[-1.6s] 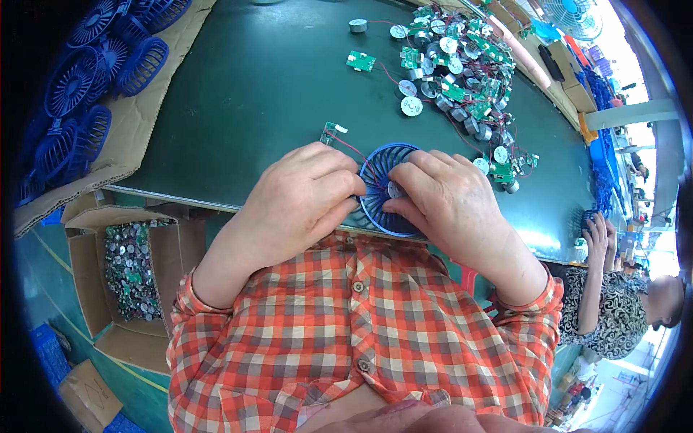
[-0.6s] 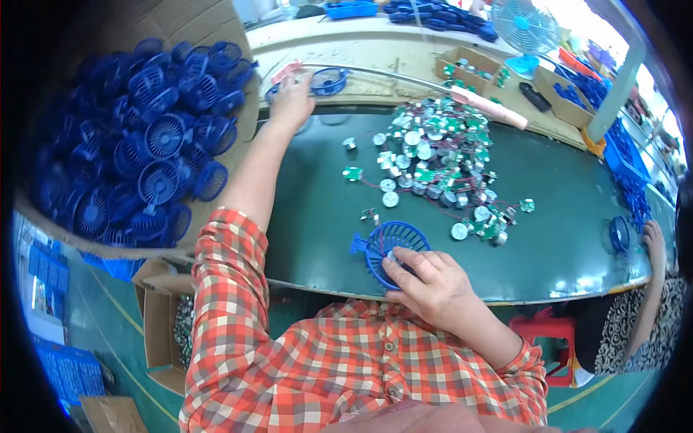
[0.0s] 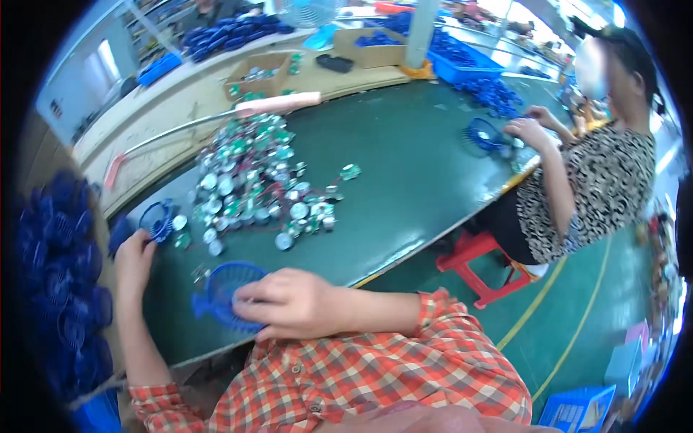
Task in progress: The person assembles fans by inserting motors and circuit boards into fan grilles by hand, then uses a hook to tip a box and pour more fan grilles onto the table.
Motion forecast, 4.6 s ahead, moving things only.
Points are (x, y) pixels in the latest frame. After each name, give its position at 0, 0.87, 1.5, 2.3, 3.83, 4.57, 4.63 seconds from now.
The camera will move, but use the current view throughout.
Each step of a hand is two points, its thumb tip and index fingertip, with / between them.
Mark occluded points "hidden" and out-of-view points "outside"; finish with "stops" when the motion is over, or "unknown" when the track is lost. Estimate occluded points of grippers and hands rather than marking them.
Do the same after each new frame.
blue fan grille with motor and circuit board: (235, 296) (390, 155) stops
blue fan grille: (158, 221) (207, 278) (217, 281) (231, 260) (261, 297) stops
small motor wired to green circuit board: hidden (348, 179) (337, 134) (245, 232) (238, 309) stops
left hand: (152, 242)/(147, 239) (200, 303)/(197, 290) (245, 319)/(225, 304) (225, 292)/(215, 290) (231, 328)/(222, 320) stops
right hand: (267, 337)/(242, 308) (357, 183)/(355, 163) (341, 107)/(337, 122) (255, 232)/(250, 225) (255, 313)/(236, 300) (259, 315)/(235, 306) (256, 321)/(232, 305)

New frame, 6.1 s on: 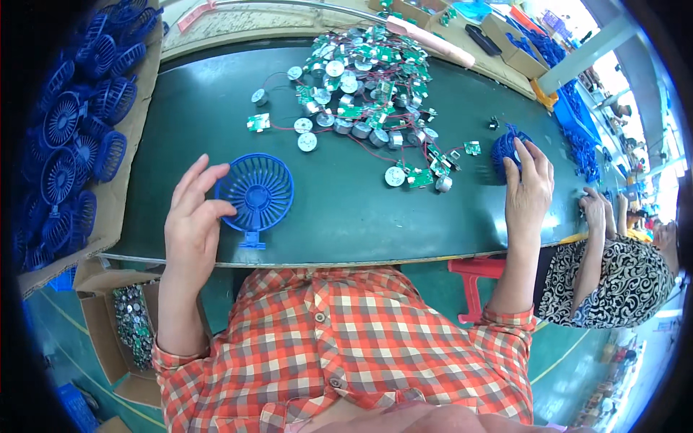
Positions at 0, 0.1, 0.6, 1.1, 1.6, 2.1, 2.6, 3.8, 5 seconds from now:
blue fan grille: (510, 154) (558, 167) stops
blue fan grille: (256, 193) (250, 192) (251, 193) (269, 218) (272, 218) (275, 220) (278, 233) (277, 238) (278, 240)
small motor wired to green circuit board: hidden hidden hidden hidden (378, 189) (388, 173) (351, 72) (294, 169) (263, 240)
left hand: (214, 212)/(225, 210) (211, 212)/(222, 206) (246, 234)/(243, 205) (244, 240)/(246, 225) (245, 237)/(246, 226) (248, 239)/(248, 226) (254, 245)/(252, 236) (255, 252)/(254, 240) (258, 252)/(256, 239)
right hand: (507, 157)/(517, 140) (488, 156)/(492, 138) (473, 102)/(468, 112) (485, 86)/(482, 92) (476, 101)/(474, 96) (399, 178)/(394, 165) (382, 33)/(376, 29) (318, 182)/(308, 159) (319, 254)/(287, 237)

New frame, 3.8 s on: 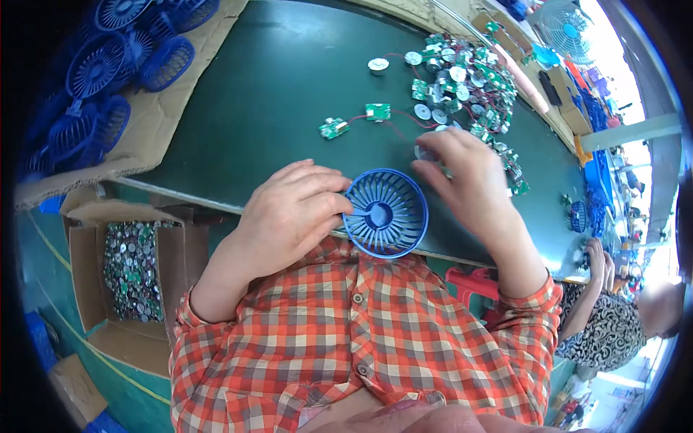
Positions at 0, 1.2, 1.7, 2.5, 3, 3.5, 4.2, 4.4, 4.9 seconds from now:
blue fan grille: (384, 213) (375, 212) (375, 212) (389, 215) (557, 184) (547, 196) (558, 196) stops
small motor wired to green circuit board: (424, 153) (377, 211) (380, 213) (382, 210) (553, 181) hidden hidden hidden hidden
blue fan grille: (167, 62) (167, 62) (167, 62) (167, 62) (172, 57) (163, 63) (275, 44) (278, 49) (296, 52)
metal hook with pink handle: (476, 32) (476, 32) (476, 32) (476, 32) (476, 32) (476, 32) (436, 2) outside outside
left hand: (335, 219)/(343, 207) (343, 220)/(350, 207) (342, 220)/(348, 205) (224, 99)/(217, 80) (228, 69)/(212, 54) (217, 49)/(199, 40) (286, 55)/(281, 38) (291, 56)/(288, 33) (312, 65)/(309, 42)
right hand: (420, 169)/(420, 145) (410, 238)/(385, 214) (399, 234)/(386, 206) (392, 245)/(379, 210) (536, 193)/(546, 176) (520, 185)/(534, 167) (512, 81)/(513, 71) (514, 79)/(517, 76) (535, 95)/(538, 94)

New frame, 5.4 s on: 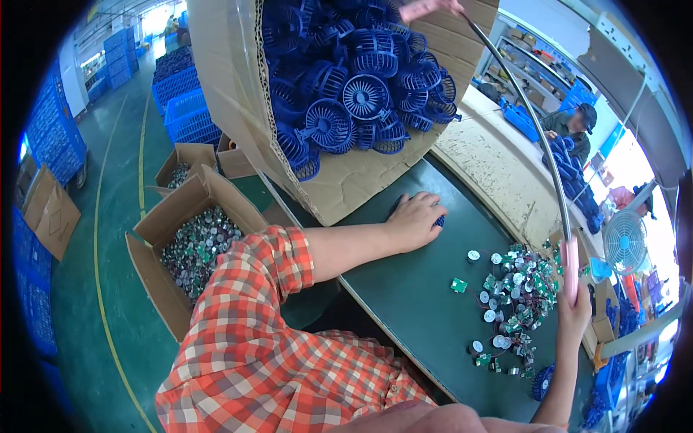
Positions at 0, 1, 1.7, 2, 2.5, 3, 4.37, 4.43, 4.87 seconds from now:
blue fan grille: (433, 219) (417, 212) hidden hidden hidden hidden hidden hidden hidden
metal hook with pink handle: (541, 135) (449, 96) (504, 227) (530, 186) (458, 135) (541, 223) (560, 306) stops
heap of blue fan grilles: (352, 87) (344, 76) (363, 131) (358, 137) (365, 155) stops
left hand: (434, 230)/(441, 214) (446, 263)/(458, 254) (469, 353)/(479, 350) (468, 353)/(478, 347) (467, 348)/(480, 342) (471, 308)/(482, 302) (467, 300)/(479, 294) (471, 301)/(481, 296) (473, 291)/(483, 288)
right hand: (562, 293)/(570, 286) (496, 217)/(505, 189) (522, 375)/(540, 351) (536, 353)/(554, 332) (499, 271)/(511, 243) (530, 320)/(544, 302) (451, 396)/(450, 381) (438, 383)/(437, 365) outside/(467, 427)

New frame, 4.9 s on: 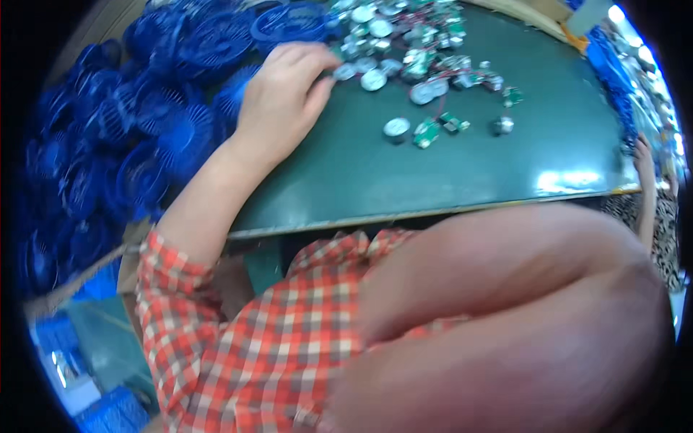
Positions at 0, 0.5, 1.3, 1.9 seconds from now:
blue fan grille: (292, 27) (320, 33) (307, 46) (354, 132)
left hand: (328, 79)/(333, 65) (317, 56)/(317, 28) (307, 62)/(298, 58) (371, 189)/(385, 175)
right hand: (489, 304)/(471, 301) (502, 209)/(491, 194) (479, 161)/(458, 138) (464, 125)/(445, 106)

